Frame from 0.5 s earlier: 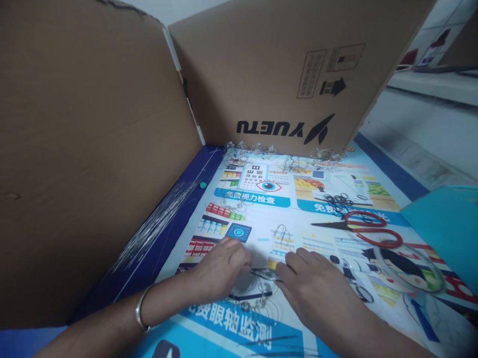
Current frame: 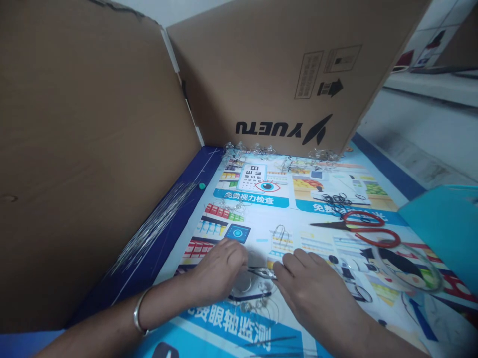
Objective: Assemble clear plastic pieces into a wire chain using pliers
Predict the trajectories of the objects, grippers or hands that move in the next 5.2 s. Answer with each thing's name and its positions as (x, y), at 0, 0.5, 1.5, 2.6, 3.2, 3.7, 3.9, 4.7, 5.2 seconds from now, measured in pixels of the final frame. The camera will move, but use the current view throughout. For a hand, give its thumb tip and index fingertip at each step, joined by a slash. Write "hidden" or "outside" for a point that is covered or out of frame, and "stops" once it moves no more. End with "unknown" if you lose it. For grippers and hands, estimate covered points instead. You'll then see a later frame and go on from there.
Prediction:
yellow-handled needle-nose pliers: (267, 273) (267, 274) (271, 271) (270, 275) (274, 275) (273, 272) (271, 271) (270, 269) (309, 242)
wire chain with clear plastic pieces: (252, 295) (251, 295) (252, 294) (254, 294) (253, 295) (252, 293) (252, 290) (251, 288) (252, 276)
left hand: (242, 264)/(244, 270) (241, 265)/(243, 272) (242, 264)/(244, 271) (242, 268)/(246, 274) (241, 268)/(244, 273) (241, 265)/(244, 270) (240, 262)/(243, 268) (239, 260)/(242, 267) (239, 246)/(240, 253)
right hand: (278, 277)/(280, 278) (277, 276)/(278, 276) (280, 276)/(281, 276) (282, 280)/(282, 281) (282, 281)/(282, 284) (278, 279)/(280, 285) (278, 277)/(276, 278) (276, 274)/(277, 275) (313, 244)/(316, 243)

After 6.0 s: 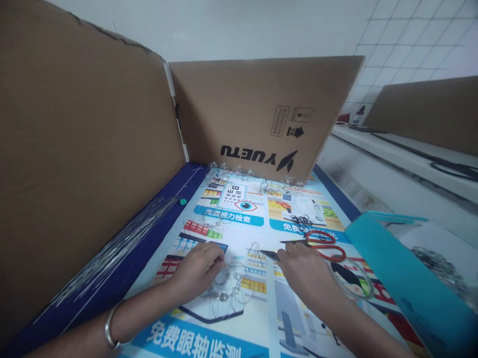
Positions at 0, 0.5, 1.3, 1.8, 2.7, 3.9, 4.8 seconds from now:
yellow-handled needle-nose pliers: (274, 256) (275, 254) (284, 245) (274, 248) (272, 263) (263, 268) (264, 269)
small bent wire link: hidden hidden (267, 246) (258, 235) (250, 252) (244, 265) (244, 263)
left hand: (221, 261)/(222, 266) (232, 249)/(234, 249) (261, 253)/(260, 255) (252, 247)/(255, 254) (246, 238)/(246, 252) (248, 245)/(241, 257) (242, 250)/(242, 261)
right hand: (285, 259)/(284, 262) (282, 259)/(285, 259) (291, 251)/(293, 252) (272, 253)/(276, 263) (270, 267)/(269, 265) (280, 266)/(269, 261) (269, 273)/(269, 273)

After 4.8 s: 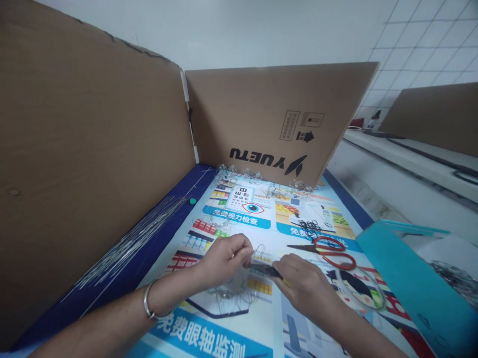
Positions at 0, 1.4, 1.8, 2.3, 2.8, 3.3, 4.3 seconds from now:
yellow-handled needle-nose pliers: (270, 271) (263, 274) (263, 275) (264, 276) (268, 281) (269, 283) (268, 275)
left hand: (249, 250)/(249, 261) (253, 248)/(247, 257) (254, 249)/(247, 258) (250, 248)/(247, 260) (251, 258)/(249, 264) (251, 264)/(247, 268) (248, 256)/(247, 265)
right hand: (276, 274)/(275, 274) (283, 276)/(270, 267) (282, 275)/(269, 267) (281, 277)/(270, 269) (271, 287)/(271, 283) (270, 290)/(269, 288) (262, 279)/(259, 274)

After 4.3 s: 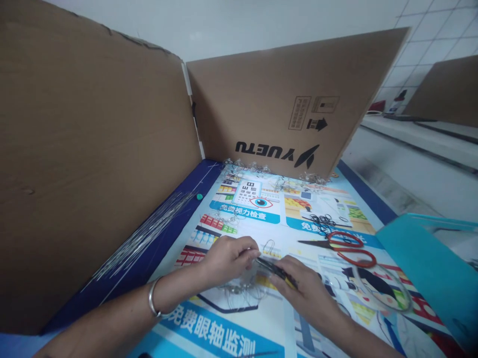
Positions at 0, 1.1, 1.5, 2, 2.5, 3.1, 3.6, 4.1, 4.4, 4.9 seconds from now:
yellow-handled needle-nose pliers: (278, 271) (277, 267) (278, 271) (276, 269) (273, 266) (267, 264) (262, 265) (262, 266) (264, 265) (261, 269)
left hand: (256, 252)/(255, 261) (255, 252)/(254, 255) (258, 255)/(254, 257) (238, 263)/(235, 257) (237, 258)/(234, 265) (237, 255)/(238, 261) (238, 254)/(233, 262) (240, 257)/(233, 265) stops
right hand: (272, 275)/(268, 270) (272, 273)/(272, 276) (272, 275)/(272, 282) (273, 275)/(271, 272) (273, 272)/(272, 267) (268, 269)/(268, 265) (267, 267)/(265, 266) (270, 266)/(266, 265) (270, 266)/(267, 266) (267, 269)/(265, 269)

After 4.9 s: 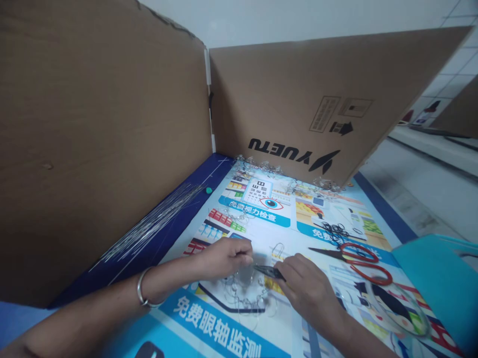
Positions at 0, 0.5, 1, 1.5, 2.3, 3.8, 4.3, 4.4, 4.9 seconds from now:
yellow-handled needle-nose pliers: (272, 272) (271, 274) (269, 279) (270, 277) (269, 282) (272, 278) (271, 279) (271, 279) (275, 281)
left hand: (250, 260)/(244, 266) (249, 259)/(243, 266) (250, 261)/(244, 268) (250, 263)/(243, 270) (251, 265)/(245, 272) (247, 268)/(252, 276) stops
right hand: (279, 273)/(276, 273) (282, 275)/(276, 270) (286, 279)/(276, 272) (283, 277)/(276, 273) (284, 281)/(276, 276) (279, 278)/(276, 278) (277, 281)/(275, 279) (277, 281)/(275, 279) (282, 283)/(286, 287)

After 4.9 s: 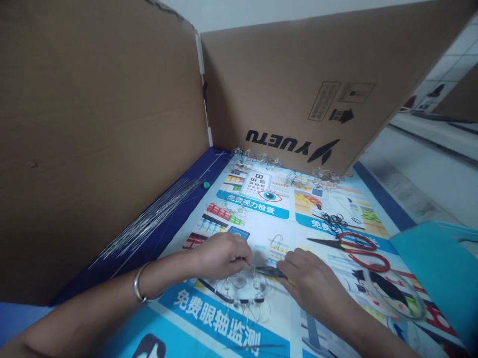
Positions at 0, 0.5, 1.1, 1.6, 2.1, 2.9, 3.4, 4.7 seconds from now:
yellow-handled needle-nose pliers: (273, 271) (274, 272) (276, 269) (259, 283) (263, 283) (264, 271) stops
wire chain with clear plastic pieces: (246, 287) (247, 288) (245, 285) (242, 291) (246, 292) (248, 290) (249, 288) (255, 294)
left hand: (244, 263)/(248, 271) (243, 263)/(244, 270) (246, 254)/(248, 261) (247, 258)/(248, 265) (247, 259)/(248, 265) (253, 257)/(246, 266) (250, 257)/(248, 263) (240, 276)/(249, 278)
right hand: (281, 273)/(284, 278) (288, 270)/(288, 279) (284, 269)/(285, 270) (283, 293)/(269, 279) (285, 288)/(272, 276) (283, 273)/(272, 267) (282, 272)/(274, 270) (273, 266)/(273, 268)

